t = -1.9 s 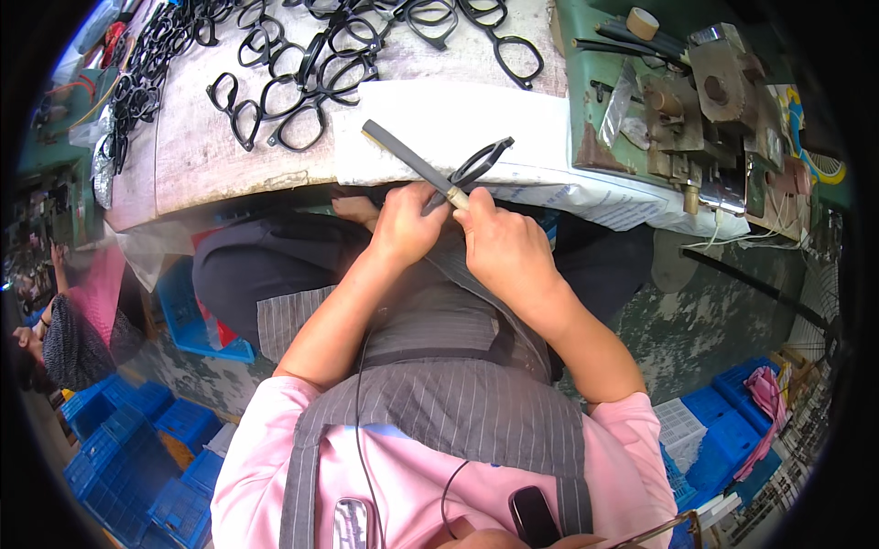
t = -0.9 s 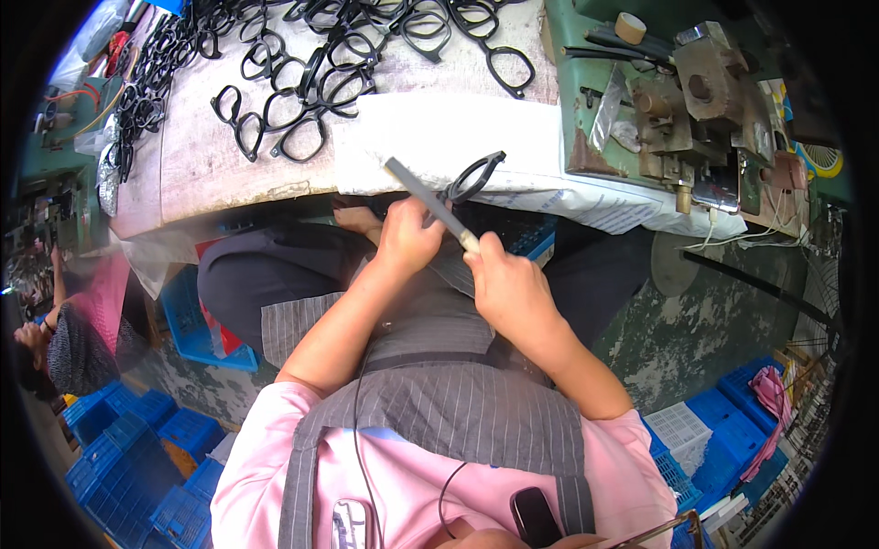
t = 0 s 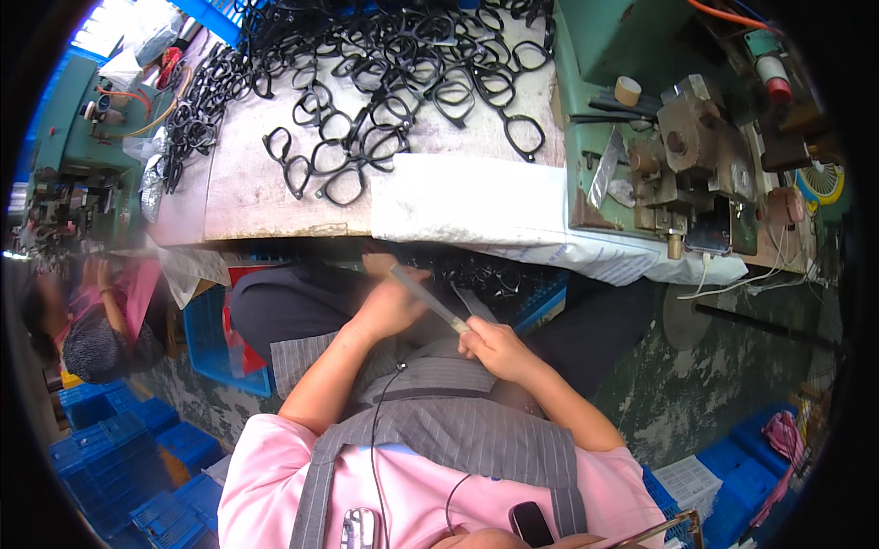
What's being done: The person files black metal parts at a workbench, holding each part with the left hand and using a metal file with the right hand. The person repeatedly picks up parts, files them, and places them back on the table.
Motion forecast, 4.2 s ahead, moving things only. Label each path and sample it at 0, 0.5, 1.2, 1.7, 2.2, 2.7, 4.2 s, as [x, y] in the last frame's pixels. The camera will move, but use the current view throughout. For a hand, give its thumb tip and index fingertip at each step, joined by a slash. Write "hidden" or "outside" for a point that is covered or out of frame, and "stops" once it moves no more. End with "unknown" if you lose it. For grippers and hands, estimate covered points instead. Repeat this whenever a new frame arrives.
flat metal file: [429, 299] [517, 244] [521, 241] [506, 260] [469, 266] [461, 257] [457, 256]
black eyeglass frame: [361, 162] [357, 164] [368, 180] [459, 248] [469, 252] stops
left hand: [424, 303]/[426, 273] [357, 190]/[344, 163] [335, 197]/[348, 209] [446, 267]/[443, 266] [462, 274]/[451, 267] stops
right hand: [462, 334]/[469, 341] [519, 295]/[508, 311] [525, 289]/[511, 305] [510, 311]/[503, 316] [497, 311]/[509, 312] [489, 298]/[501, 298] [483, 298]/[497, 301]

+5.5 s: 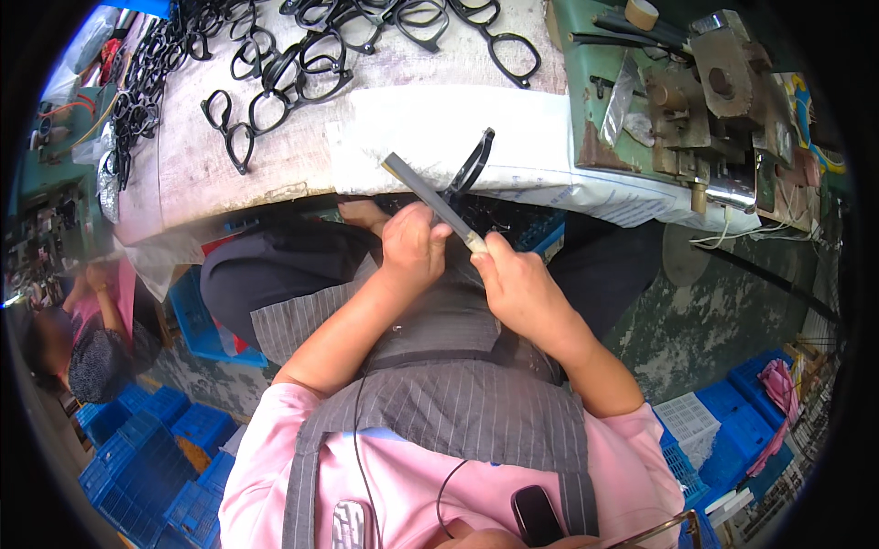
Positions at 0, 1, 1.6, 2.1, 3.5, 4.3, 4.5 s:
flat metal file: [434, 202] [427, 171] [419, 94] [446, 207] [431, 182] [429, 179] [447, 210]
left hand: [447, 219]/[434, 209] [435, 215]/[431, 204] [425, 212]/[422, 203] [425, 212]/[425, 200] [438, 212]/[426, 205] [431, 211]/[426, 202] [430, 211]/[425, 199]
right hand: [473, 252]/[487, 257] [462, 226]/[477, 231] [472, 179]/[486, 146] [482, 258]/[498, 262] [467, 232]/[483, 239] [465, 228]/[478, 240] [481, 258]/[489, 270]

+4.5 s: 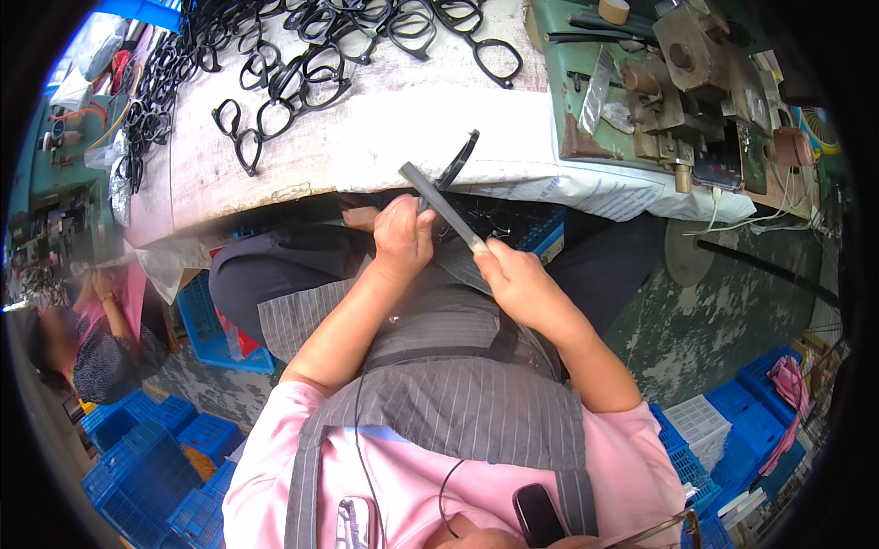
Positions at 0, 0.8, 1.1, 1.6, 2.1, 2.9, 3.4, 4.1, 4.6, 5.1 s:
flat metal file: [442, 207] [509, 157] [492, 157] [469, 201] [435, 168] [434, 182] [432, 164] [438, 185] [473, 143] [428, 186]
black eyeglass frame: [438, 189] [465, 173] [451, 171] [455, 181] [455, 182] [452, 185] [453, 181] [452, 182] [442, 186] [451, 187]
left hand: [427, 209]/[422, 198] [457, 217]/[461, 211] [434, 204]/[450, 214] [444, 209]/[444, 216] [445, 208]/[443, 205] [440, 203]/[441, 209] [439, 202]/[438, 213] [438, 203]/[437, 210] [415, 201]/[424, 199] [435, 209]/[436, 204]
right hand: [476, 252]/[485, 265] [484, 226]/[486, 224] [480, 227]/[474, 220] [503, 252]/[510, 252] [472, 215]/[490, 226] [471, 227]/[486, 241] [468, 211]/[480, 224] [471, 236]/[485, 252] [522, 218]/[511, 221] [481, 256]/[467, 200]

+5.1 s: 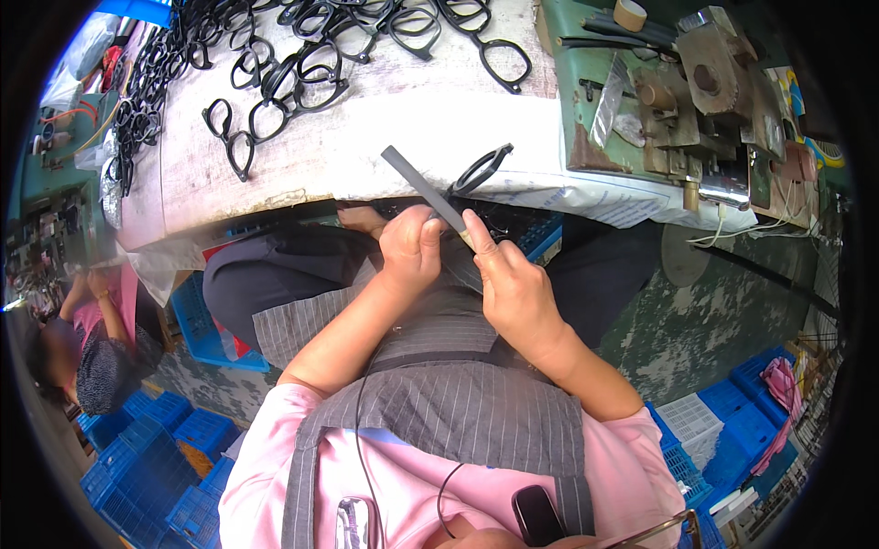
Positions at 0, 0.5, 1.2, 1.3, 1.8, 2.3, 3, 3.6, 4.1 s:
flat metal file: [429, 194] [442, 201] [443, 200] [436, 192] [429, 176] [433, 179] [510, 169] [510, 174] [521, 185]
black eyeglass frame: [229, 137] [229, 137] [229, 137] [229, 137] [229, 137] [229, 137] [229, 137] [225, 137] [400, 169]
left hand: [435, 217]/[436, 211] [443, 215]/[439, 220] [444, 214]/[440, 220] [442, 214]/[438, 218] [442, 215]/[437, 219] [432, 214]/[431, 213] [336, 183]/[332, 174] [249, 148]/[241, 157] [376, 210]/[390, 221]
right hand: [482, 266]/[469, 210] [489, 268]/[478, 215] [496, 277]/[479, 222] [492, 269]/[474, 213] [491, 259]/[471, 202] [481, 248]/[472, 197] [529, 250]/[526, 210] [526, 246]/[528, 208] [546, 236]/[510, 225]

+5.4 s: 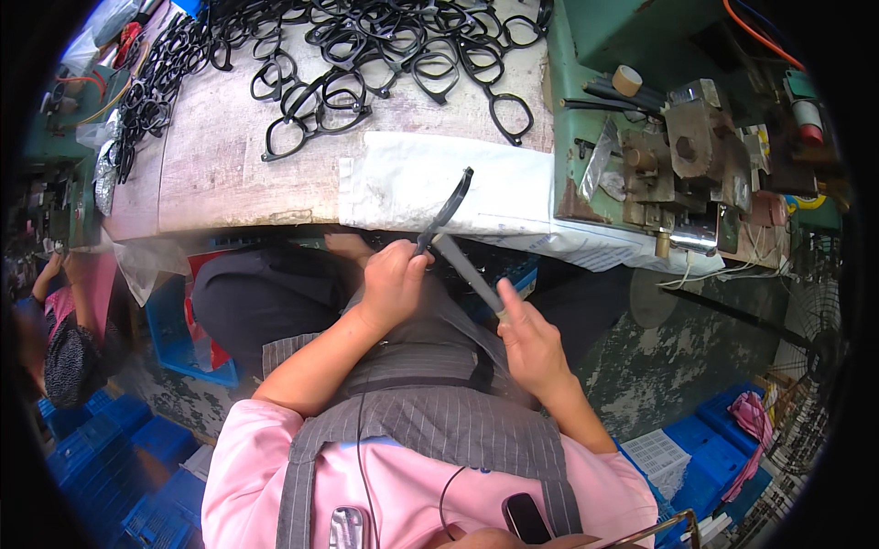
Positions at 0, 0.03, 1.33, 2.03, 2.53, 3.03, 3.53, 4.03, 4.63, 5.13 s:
flat metal file: [471, 277] [469, 276] [453, 255] [453, 255] [449, 251] [448, 253] [454, 257] [466, 296] [460, 269] [457, 269]
right hand: [504, 322]/[498, 287] [503, 326]/[493, 290] [493, 317]/[478, 270] [493, 317]/[479, 270] [492, 310]/[473, 264] [486, 311]/[473, 265] [492, 310]/[476, 264] [503, 342]/[494, 299] [489, 318]/[481, 275] [487, 318]/[482, 274]

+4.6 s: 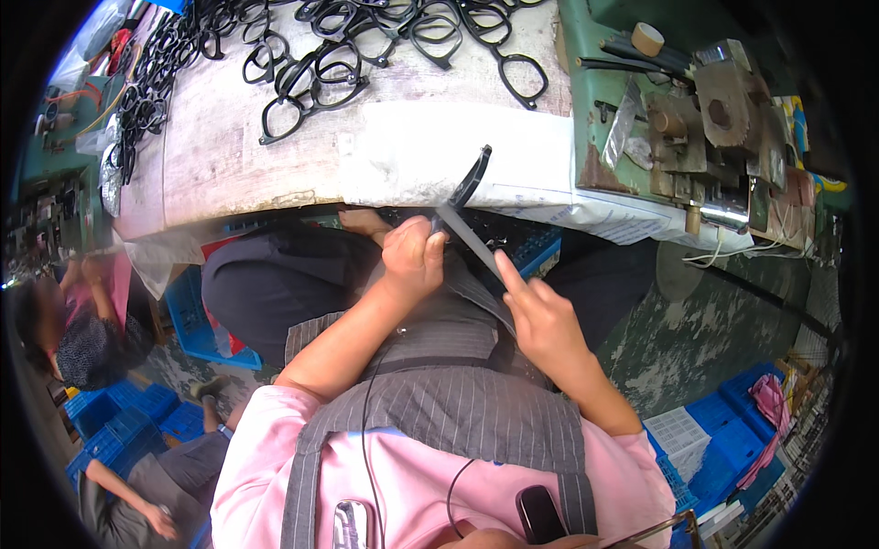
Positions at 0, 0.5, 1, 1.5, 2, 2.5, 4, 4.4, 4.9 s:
flat metal file: [475, 244] [473, 245] [503, 268] [549, 198] [501, 218] [525, 223] [475, 239] [475, 240] [456, 220]
black eyeglass frame: [452, 207] [451, 205] [452, 206] [489, 205] [463, 204] [444, 188] [453, 200] stops
left hand: [437, 229]/[439, 228] [442, 227]/[436, 235] [446, 227]/[436, 236] [422, 196]/[393, 186] [441, 219]/[449, 235] [423, 213]/[441, 214] [440, 221]/[438, 228] stops
right hand: [509, 297]/[498, 251] [506, 296]/[499, 250] [534, 320]/[527, 275] [520, 253]/[530, 248] [515, 255]/[483, 254] [539, 254]/[508, 266] [511, 299]/[503, 249] [514, 296]/[501, 248] [499, 284]/[486, 235]

